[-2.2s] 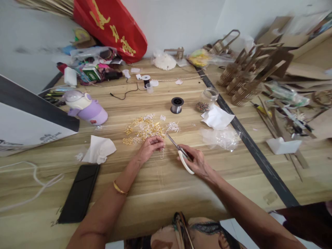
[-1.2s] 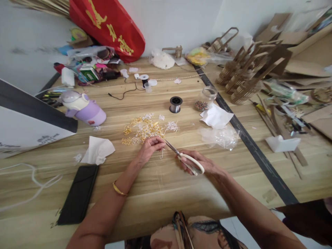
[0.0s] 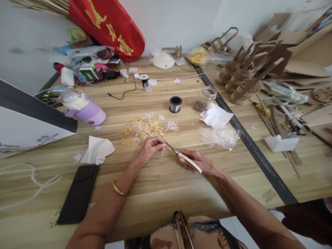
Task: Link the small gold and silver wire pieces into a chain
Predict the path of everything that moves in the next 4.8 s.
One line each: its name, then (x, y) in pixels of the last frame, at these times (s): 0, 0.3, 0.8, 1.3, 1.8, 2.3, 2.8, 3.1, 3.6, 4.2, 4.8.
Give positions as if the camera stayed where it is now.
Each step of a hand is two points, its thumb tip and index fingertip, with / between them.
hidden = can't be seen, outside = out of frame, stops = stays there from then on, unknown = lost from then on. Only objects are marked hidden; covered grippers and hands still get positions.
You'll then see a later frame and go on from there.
white-handled scissors: (181, 156) (186, 154) (175, 178) stops
short gold and silver wire chain: (162, 150) (160, 150) (160, 149) (163, 147) (166, 143) (165, 145) (165, 147) (165, 149) (163, 152) stops
left hand: (167, 146)/(165, 145) (161, 141)/(160, 140) (160, 144)/(161, 141) (164, 148)/(164, 145) (161, 145)/(161, 144) (159, 144)/(159, 145) (157, 151)/(161, 149) (159, 153)/(160, 153) (157, 156)/(156, 156) (157, 156)/(155, 157) (156, 157)/(155, 158)
right hand: (180, 159)/(179, 162) (185, 160)/(181, 154) (180, 184)/(169, 177) (161, 156)/(161, 150) (170, 143)/(173, 146) (171, 145)/(172, 146) (170, 147)/(172, 147) (170, 147)/(172, 147) (170, 151)/(169, 149) (170, 149)/(166, 148) (170, 147)/(169, 149)

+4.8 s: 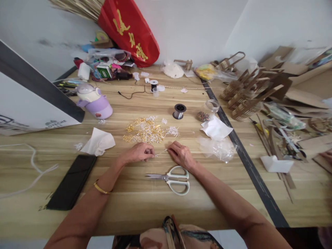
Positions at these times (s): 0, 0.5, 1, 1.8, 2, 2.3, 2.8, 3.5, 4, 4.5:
left hand: (154, 157)/(152, 158) (151, 157)/(151, 158) (150, 157)/(150, 157) (148, 156)/(147, 158) (148, 156)/(146, 158) (147, 156)/(149, 156) (145, 158)/(147, 161) (144, 160)/(144, 162) stops

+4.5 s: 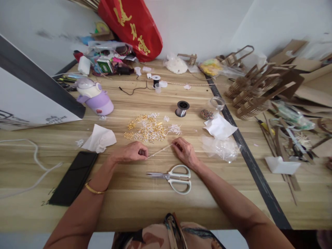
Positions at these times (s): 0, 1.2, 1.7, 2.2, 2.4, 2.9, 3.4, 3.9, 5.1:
short gold and silver wire chain: (159, 151) (160, 151) (160, 151) (159, 149) (159, 145) (159, 141) (160, 142) (159, 145) (168, 151)
left hand: (146, 159)/(145, 161) (145, 158)/(144, 160) (145, 158)/(144, 159) (143, 153)/(143, 154) (145, 148)/(143, 149) (146, 139)/(144, 140) (147, 134)/(146, 135) (150, 135)/(149, 135) (168, 158)/(167, 152)
right hand: (174, 145)/(172, 145) (174, 146)/(174, 146) (173, 147)/(173, 144) (173, 146)/(173, 146) (173, 145)/(174, 147) (174, 146)/(175, 146) (171, 149)/(172, 150) (168, 156)/(168, 157) (172, 148)/(173, 148)

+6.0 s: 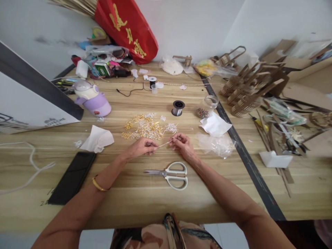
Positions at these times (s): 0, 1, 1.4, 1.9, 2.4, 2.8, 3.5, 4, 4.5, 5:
short gold and silver wire chain: (164, 145) (156, 150) (154, 148) (155, 147) (166, 142) (168, 147) (157, 156) (157, 156) (158, 154) (160, 148)
left hand: (158, 150)/(159, 149) (144, 154)/(146, 152) (142, 151)/(140, 153) (142, 149)/(141, 151) (158, 144)/(159, 146) (174, 141)/(175, 141) (157, 158)/(152, 161) (152, 158)/(150, 161) (148, 157)/(147, 160) (148, 154)/(147, 156)
right hand: (173, 140)/(173, 140) (167, 145)/(168, 145) (167, 146)/(167, 146) (167, 146)/(168, 146) (178, 137)/(178, 138) (163, 156)/(161, 155) (155, 160)/(155, 160) (163, 151)/(162, 150) (171, 146)/(170, 147) (176, 142)/(175, 142)

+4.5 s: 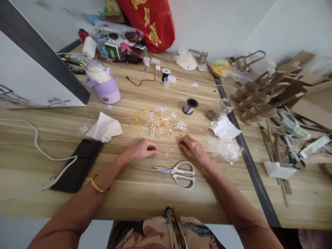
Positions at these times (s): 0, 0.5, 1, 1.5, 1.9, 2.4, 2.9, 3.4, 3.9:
left hand: (159, 153)/(156, 156) (158, 150)/(156, 152) (156, 150)/(157, 150) (156, 150)/(156, 151) (155, 150)/(155, 152) (154, 151)/(155, 152) (154, 149)/(156, 150) (153, 150)/(154, 151) (157, 150)/(156, 150)
right hand: (181, 145)/(180, 145) (187, 141)/(186, 141) (170, 156)/(166, 148) stops

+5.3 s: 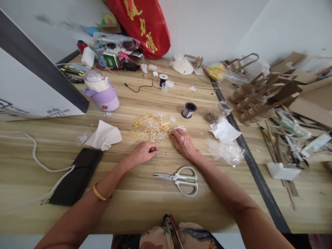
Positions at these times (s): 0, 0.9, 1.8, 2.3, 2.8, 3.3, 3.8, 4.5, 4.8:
right hand: (173, 136)/(170, 136) (172, 135)/(171, 137) (177, 133)/(174, 132) (175, 135)/(172, 134) (177, 133)/(176, 134) (179, 131)/(176, 132) (177, 130)/(174, 132) (170, 135)/(170, 137) (168, 133)/(166, 133)

